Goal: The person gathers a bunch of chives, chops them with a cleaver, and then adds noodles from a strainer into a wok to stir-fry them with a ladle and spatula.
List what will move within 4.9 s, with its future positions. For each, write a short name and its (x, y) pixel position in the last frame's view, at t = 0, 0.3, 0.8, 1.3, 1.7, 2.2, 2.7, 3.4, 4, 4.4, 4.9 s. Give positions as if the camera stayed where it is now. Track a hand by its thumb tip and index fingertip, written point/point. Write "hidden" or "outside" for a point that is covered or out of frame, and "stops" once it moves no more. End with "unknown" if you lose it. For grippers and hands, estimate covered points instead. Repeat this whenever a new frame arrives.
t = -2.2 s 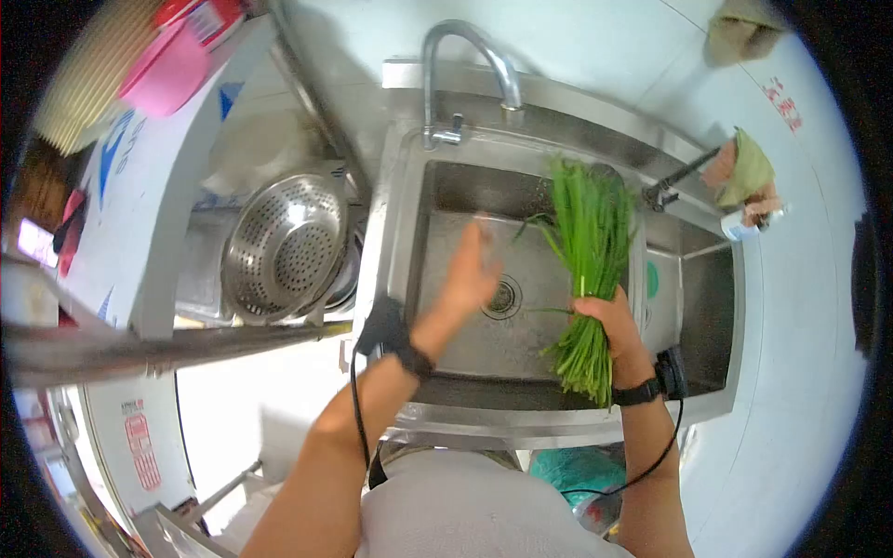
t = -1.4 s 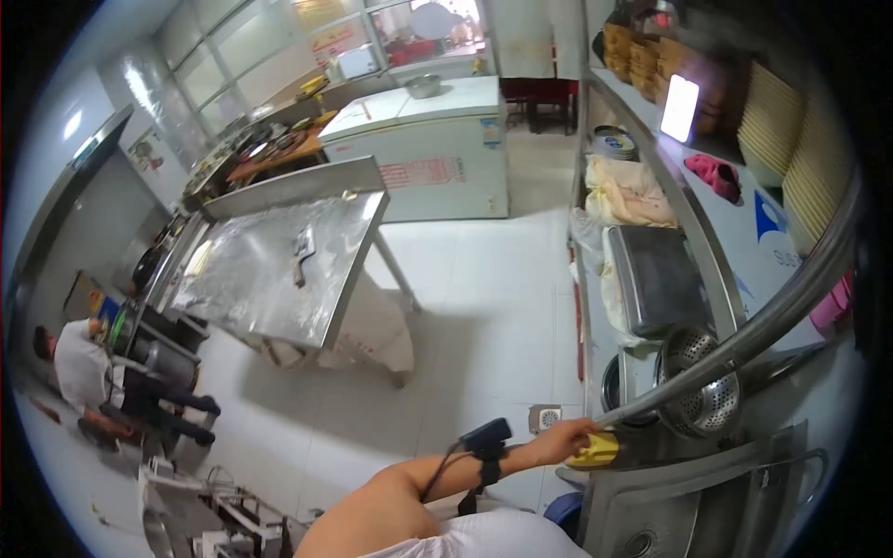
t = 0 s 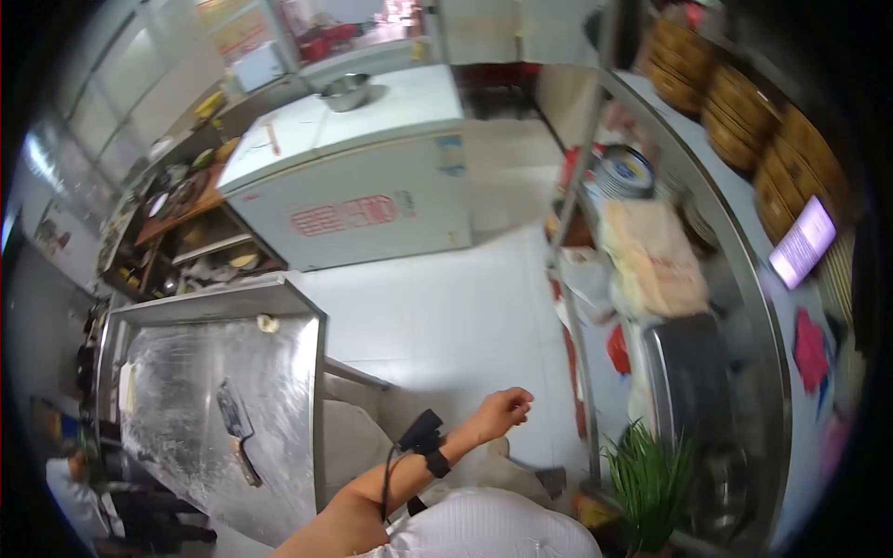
bunch of green chives: (649, 495) (564, 252) (402, 115) (241, 169) (183, 219) (150, 230) (155, 223) (163, 210) (164, 205) (182, 208) (176, 200)
wooden-handled cleaver: hidden hidden hidden hidden hidden (179, 193) (179, 193) (184, 191) (172, 169) (177, 150) (201, 146)
left hand: (526, 409)/(529, 404) (484, 280)/(490, 270) (373, 163)/(376, 164) (232, 213)/(218, 215) (178, 207)/(175, 194) (145, 217)/(146, 206) (147, 218)/(146, 212) (154, 206)/(153, 202) (156, 200)/(157, 195) (174, 200)/(173, 200) (170, 197)/(169, 193)
right hand: (653, 533)/(645, 530) (600, 300)/(596, 309) (417, 116)/(416, 120) (236, 159)/(233, 164) (174, 206)/(173, 212) (143, 213)/(143, 220) (151, 201)/(147, 210) (178, 206)/(182, 206) (170, 178)/(172, 179) (175, 156)/(177, 157) (194, 155)/(195, 158)

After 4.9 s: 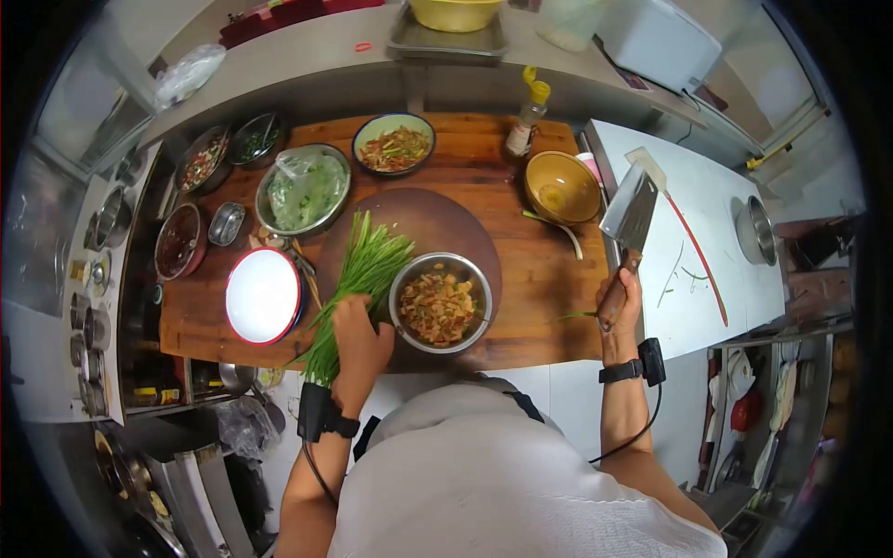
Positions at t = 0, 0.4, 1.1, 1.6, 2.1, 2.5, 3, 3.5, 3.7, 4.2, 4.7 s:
wooden-handled cleaver: (631, 226) (657, 205) (469, 252) (411, 252) hidden hidden hidden hidden hidden hidden hidden
steel bowl of diced food: (441, 303) (496, 299) (542, 255) (542, 255) hidden hidden hidden hidden hidden hidden hidden
left hand: (382, 321)/(365, 298) (462, 314)/(452, 303) (352, 334)/(349, 324) (250, 455)/(256, 450) (223, 519)/(210, 517) outside outside outside outside outside outside
right hand: (625, 264)/(622, 273) (645, 245)/(643, 242) (492, 288)/(488, 254) (428, 289)/(420, 274) (198, 439)/(198, 433) (149, 468)/(147, 469) (176, 556)/(176, 557) outside outside outside unknown

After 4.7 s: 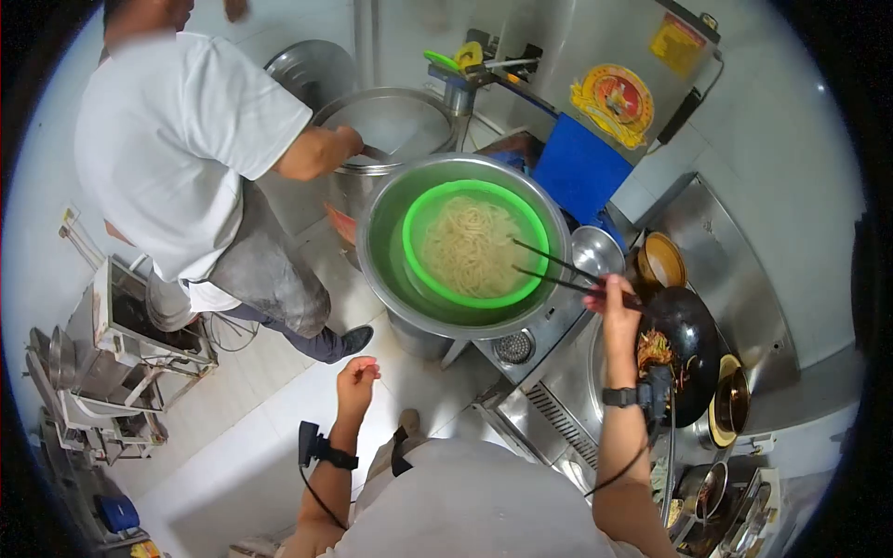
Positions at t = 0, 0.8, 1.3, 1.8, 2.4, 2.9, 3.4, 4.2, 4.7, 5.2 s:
pair of long dark chopsticks: (575, 276) (481, 285) (548, 288) (562, 297) (629, 425) (598, 385) (598, 385) (598, 385) hidden hidden
long-handled steel ladle: (668, 439) (668, 439) (668, 439) (668, 439) (668, 439) (668, 439) (687, 449) (675, 448) (698, 488) outside
left hand: (372, 367)/(375, 363) (363, 356)/(365, 352) (377, 357)/(379, 353) (380, 362)/(383, 358) (429, 355)/(429, 359) (476, 401)/(478, 399) (555, 436)/(557, 433) (597, 436)/(599, 436) (679, 533)/(680, 522) outside
right hand: (616, 278)/(605, 279) (486, 288)/(484, 279) (556, 297)/(555, 287) (587, 290)/(574, 291) (636, 454)/(638, 448) (631, 454)/(638, 440) (682, 506)/(681, 496) (676, 484)/(671, 479) (690, 545)/(681, 554) outside

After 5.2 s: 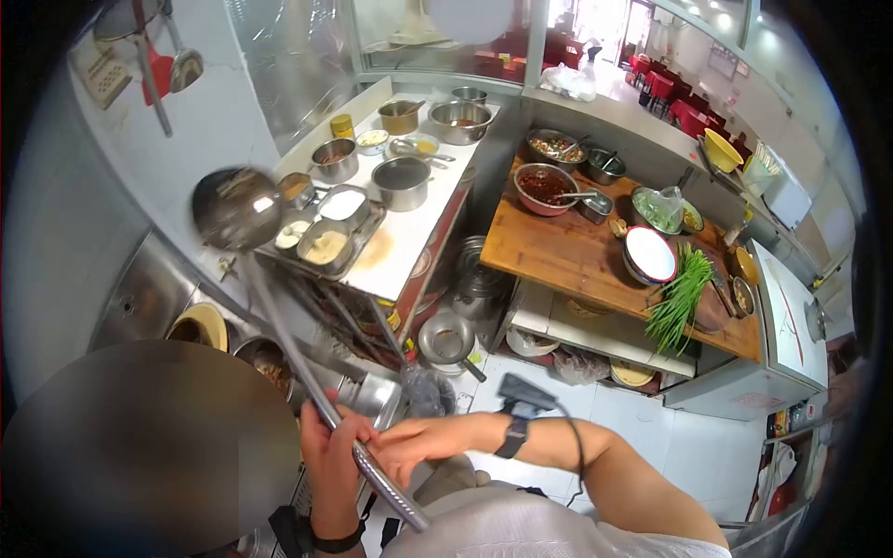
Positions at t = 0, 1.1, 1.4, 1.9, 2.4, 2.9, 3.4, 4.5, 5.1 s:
long-handled steel ladle: (300, 365) (495, 238) (494, 237) (491, 234) (490, 228) (490, 229) (502, 215) (517, 220) (485, 243)
left hand: (344, 418)/(331, 394) (512, 234)/(514, 232) (513, 231)/(514, 231) (505, 228)/(508, 226) (505, 220)/(508, 220) (506, 220)/(509, 220) (522, 201)/(524, 202) (529, 212)/(530, 211) (508, 246)/(508, 249)
right hand: (385, 451)/(373, 468) (575, 187)/(576, 186) (580, 190)/(576, 184) (581, 190)/(580, 186) (580, 197)/(578, 196) (575, 203)/(573, 205) (586, 196)/(581, 197) (590, 191)/(586, 193) (531, 158)/(529, 157)

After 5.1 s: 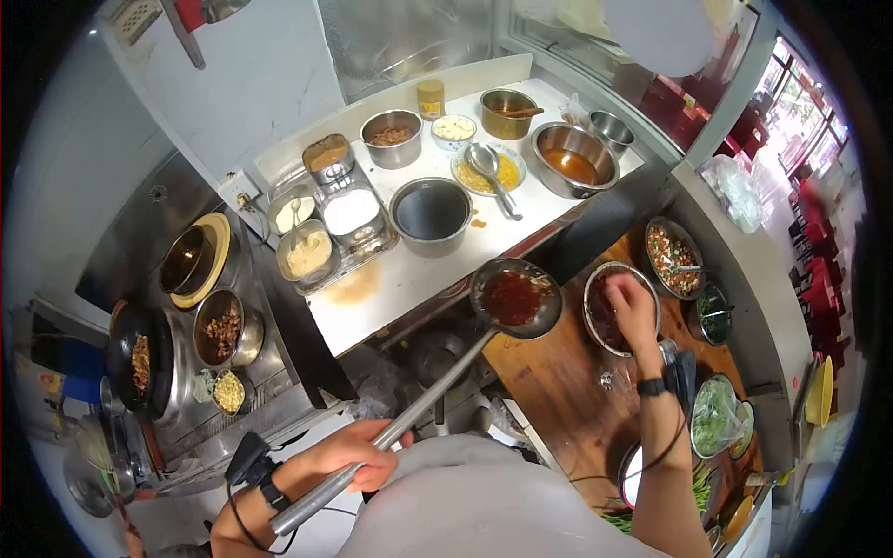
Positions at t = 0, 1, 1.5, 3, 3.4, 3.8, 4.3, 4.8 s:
long-handled steel ladle: (446, 379) (365, 378) (354, 375) (341, 374) (334, 386) (245, 443) (136, 476) (114, 427)
large steel spoon: (493, 177) (479, 163) (449, 207) (470, 198) (500, 181) (464, 195) hidden hidden
left hand: (391, 460)/(407, 449) (332, 472)/(351, 457) (325, 462)/(343, 448) (311, 469)/(330, 453) (312, 494)/(331, 474) (255, 521)/(268, 502) (149, 497)/(151, 489) (133, 427)/(136, 431)
right hand: (612, 287)/(612, 282) (516, 183)/(509, 186) (491, 219)/(486, 214) (515, 227)/(505, 225) (518, 193)/(511, 193) (506, 249)/(506, 233) (184, 504)/(189, 503) (121, 455)/(124, 460)

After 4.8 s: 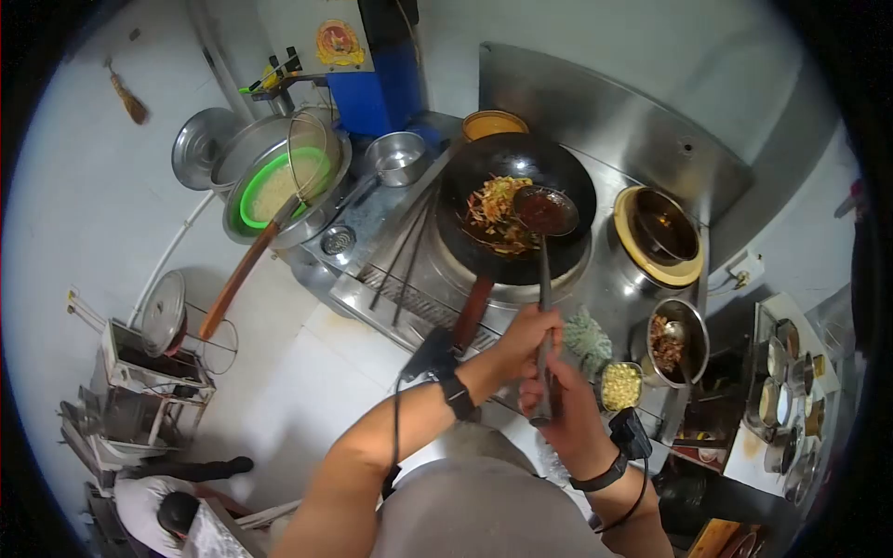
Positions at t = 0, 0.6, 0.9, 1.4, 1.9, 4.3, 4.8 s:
long-handled steel ladle: (544, 286) (510, 241) (494, 241) (484, 237) (489, 243) hidden hidden
green plastic colander of noodles: (285, 188) (276, 183) (285, 191) (278, 187) (264, 168) hidden hidden
left hand: (562, 320)/(560, 327) (266, 207)/(267, 205) (265, 220)/(272, 222) (258, 212)/(265, 209) (244, 188)/(251, 185) unknown
right hand: (555, 358)/(533, 357) (536, 308)/(525, 305) (516, 306)/(503, 302) (501, 298)/(488, 294) (502, 303)/(494, 302) unknown

